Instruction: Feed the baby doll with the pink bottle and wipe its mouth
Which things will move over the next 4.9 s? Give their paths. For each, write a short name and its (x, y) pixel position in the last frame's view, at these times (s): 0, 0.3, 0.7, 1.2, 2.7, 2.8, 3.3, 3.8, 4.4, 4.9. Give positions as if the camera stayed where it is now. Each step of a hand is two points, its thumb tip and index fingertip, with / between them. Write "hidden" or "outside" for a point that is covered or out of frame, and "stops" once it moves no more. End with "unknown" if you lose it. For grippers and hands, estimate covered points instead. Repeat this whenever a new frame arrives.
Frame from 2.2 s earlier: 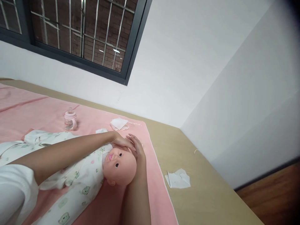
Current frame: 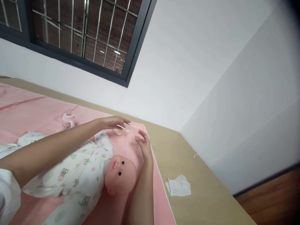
white wipe: (127, 128) (132, 131) (122, 131) (106, 129) (99, 166) (98, 165) (99, 160) (103, 156) (105, 153) (104, 160)
left hand: (126, 127)/(131, 125) (130, 131)/(138, 127) (120, 135)/(120, 121) (114, 137)/(114, 140) (105, 166)/(99, 163) (105, 165)/(98, 162) (103, 159)/(100, 157) (104, 156)/(103, 158) (105, 155)/(103, 157) (98, 161)/(100, 165)
right hand: (136, 137)/(140, 130) (137, 135)/(140, 128) (132, 129)/(131, 132) (123, 127)/(126, 119) (125, 144)/(124, 141) (125, 144)/(124, 142) (127, 144)/(127, 141) stops

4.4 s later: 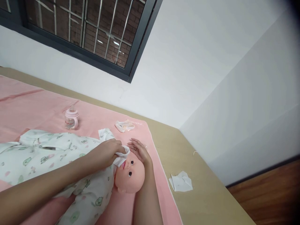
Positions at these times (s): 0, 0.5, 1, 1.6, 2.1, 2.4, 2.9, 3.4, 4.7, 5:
white wipe: (121, 156) (121, 164) (122, 160) (121, 155) (119, 167) (119, 165) (118, 161) (120, 157) (122, 163) (122, 160)
left hand: (116, 155)/(114, 158) (109, 162)/(112, 166) (117, 159)/(112, 160) (116, 155)/(112, 158) (113, 164)/(113, 170) unknown

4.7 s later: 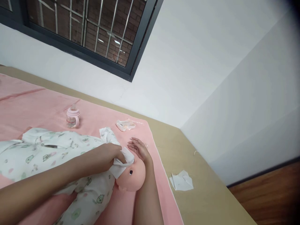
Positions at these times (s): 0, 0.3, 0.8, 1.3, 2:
white wipe: (123, 161) (123, 159) (121, 154) (122, 143) (119, 140)
left hand: (108, 160)/(115, 170) (109, 158)/(113, 164) (111, 153)/(112, 157) (114, 146)/(121, 144) (116, 142)/(119, 136)
right hand: (134, 141)/(132, 139) (134, 141)/(132, 138) (134, 141)/(132, 138) (139, 134)/(137, 129) (125, 134)/(123, 125)

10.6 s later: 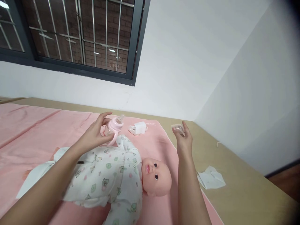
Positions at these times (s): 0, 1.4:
left hand: (113, 133)/(111, 114) (168, 219)/(170, 205)

